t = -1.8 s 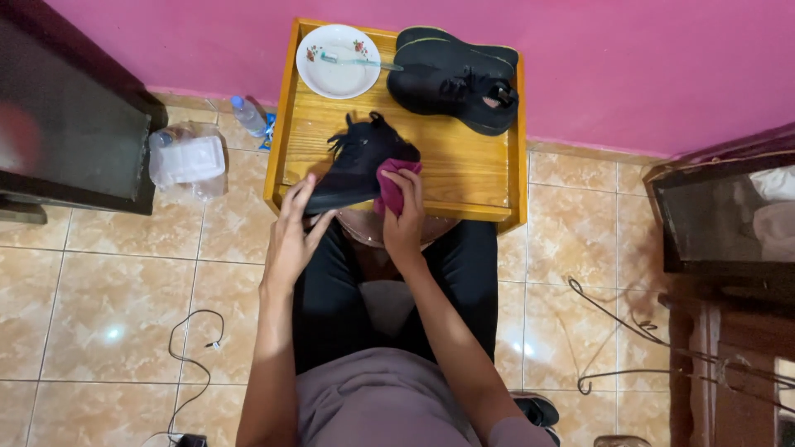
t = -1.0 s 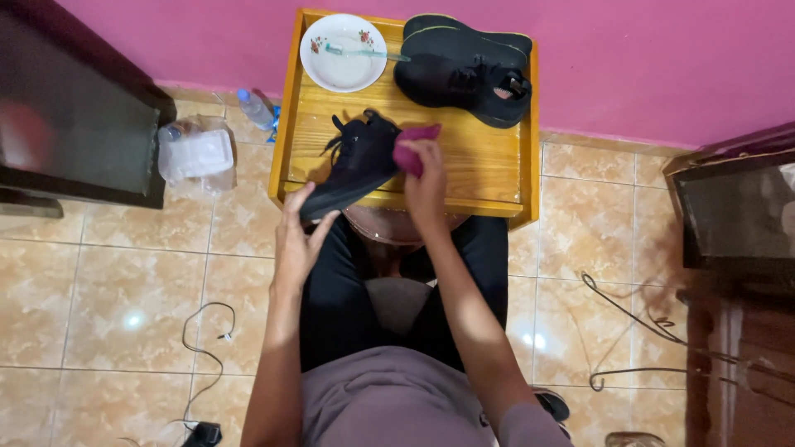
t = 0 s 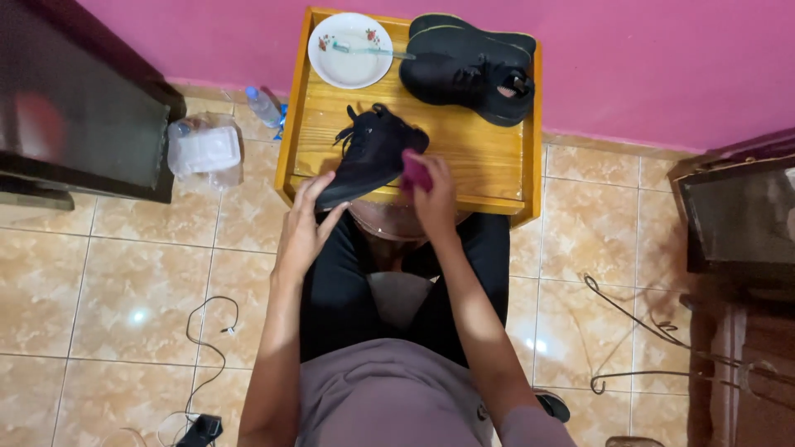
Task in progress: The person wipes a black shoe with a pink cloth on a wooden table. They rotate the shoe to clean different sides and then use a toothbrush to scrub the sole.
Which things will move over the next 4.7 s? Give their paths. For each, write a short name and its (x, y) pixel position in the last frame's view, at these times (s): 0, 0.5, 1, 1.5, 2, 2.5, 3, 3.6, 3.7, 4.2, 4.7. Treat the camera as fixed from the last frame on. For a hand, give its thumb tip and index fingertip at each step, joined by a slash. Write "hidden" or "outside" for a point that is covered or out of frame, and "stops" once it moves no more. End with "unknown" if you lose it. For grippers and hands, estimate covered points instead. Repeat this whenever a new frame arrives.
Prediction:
black shoe: (370, 155) (379, 157) (400, 143) (369, 151) (369, 150) (372, 153) (355, 154) (363, 160) (363, 160) (367, 152) (357, 153)
pink cloth: (415, 174) (425, 165) (421, 190) (409, 171) (423, 144) (428, 134) (393, 158) (422, 141) (421, 140) (407, 143) (381, 140)
left hand: (347, 206)/(333, 173) (358, 209)/(352, 175) (394, 196)/(403, 158) (340, 196)/(324, 162) (340, 201)/(324, 173) (340, 205)/(326, 177) (339, 198)/(321, 163) (332, 208)/(312, 183) (331, 204)/(311, 178) (369, 184)/(353, 146) (371, 183)/(359, 137)
right hand: (415, 178)/(409, 156) (424, 165)/(417, 151) (424, 179)/(410, 167) (409, 169)/(408, 151) (420, 139)/(430, 124) (424, 133)/(427, 120) (386, 170)/(384, 150) (418, 123)/(422, 120) (417, 120)/(415, 115) (402, 171)/(389, 141) (392, 175)/(361, 152)

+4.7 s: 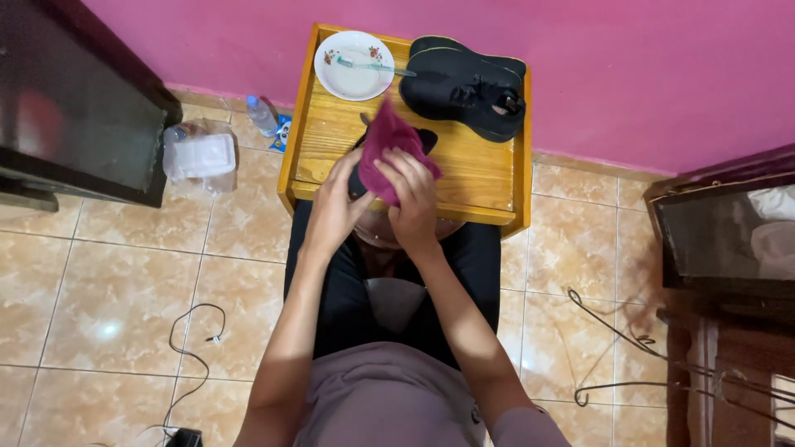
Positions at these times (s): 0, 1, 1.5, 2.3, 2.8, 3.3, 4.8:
black shoe: (366, 161) (362, 152) (369, 151) (375, 148) (373, 146) (374, 147) (380, 150)
pink cloth: (391, 150) (492, 160) (484, 168) (508, 199) (492, 189) (506, 177) (479, 161)
left hand: (378, 191)/(369, 147) (333, 183)/(311, 173) (337, 177)/(318, 151) (339, 175)/(329, 151) (338, 184)/(332, 152) (351, 196)/(333, 136) (346, 204)/(334, 130)
right hand: (400, 183)/(372, 161) (491, 179)/(504, 156) (488, 176)/(504, 163) (553, 173)/(547, 157) (514, 193)/(518, 176) (536, 161)/(544, 153) (468, 175)/(482, 150)

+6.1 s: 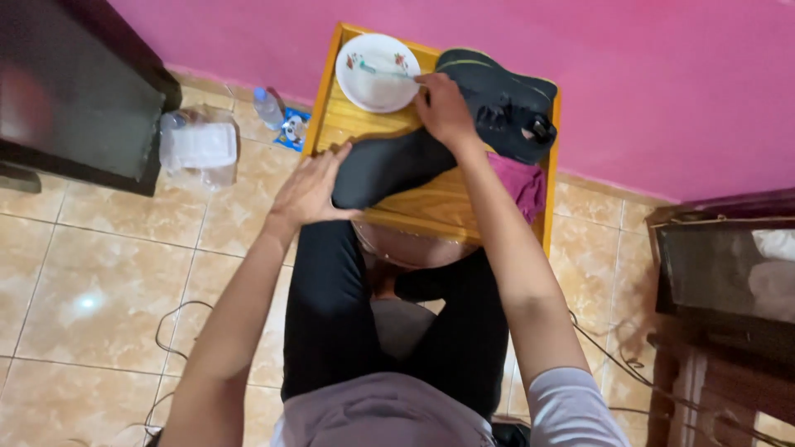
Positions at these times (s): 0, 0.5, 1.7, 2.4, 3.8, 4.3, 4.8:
toothbrush: (397, 75) (395, 74) (393, 95) (391, 97) (403, 91) (404, 91) (428, 91)
right hand: (419, 93)/(414, 77) (419, 78)/(417, 76) (411, 98)/(409, 100) (398, 103)/(406, 115) (417, 100)/(418, 108) (416, 104)/(425, 109) (439, 123)/(442, 118)

